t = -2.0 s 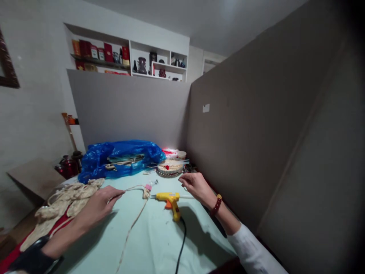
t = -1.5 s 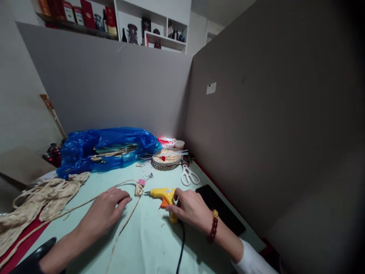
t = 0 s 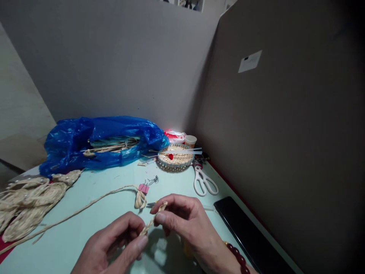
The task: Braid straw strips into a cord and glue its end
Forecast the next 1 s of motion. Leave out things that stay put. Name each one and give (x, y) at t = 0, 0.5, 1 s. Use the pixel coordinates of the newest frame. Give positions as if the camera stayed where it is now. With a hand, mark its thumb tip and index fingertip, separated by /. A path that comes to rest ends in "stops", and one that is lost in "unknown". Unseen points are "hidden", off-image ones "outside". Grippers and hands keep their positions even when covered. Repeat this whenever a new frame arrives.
yellow hot glue gun: (186, 245) (186, 245) (176, 214)
braided straw cord: (149, 225) (149, 230) (128, 218)
right hand: (154, 216)/(152, 217) (160, 203)/(155, 215) (174, 221)/(193, 229)

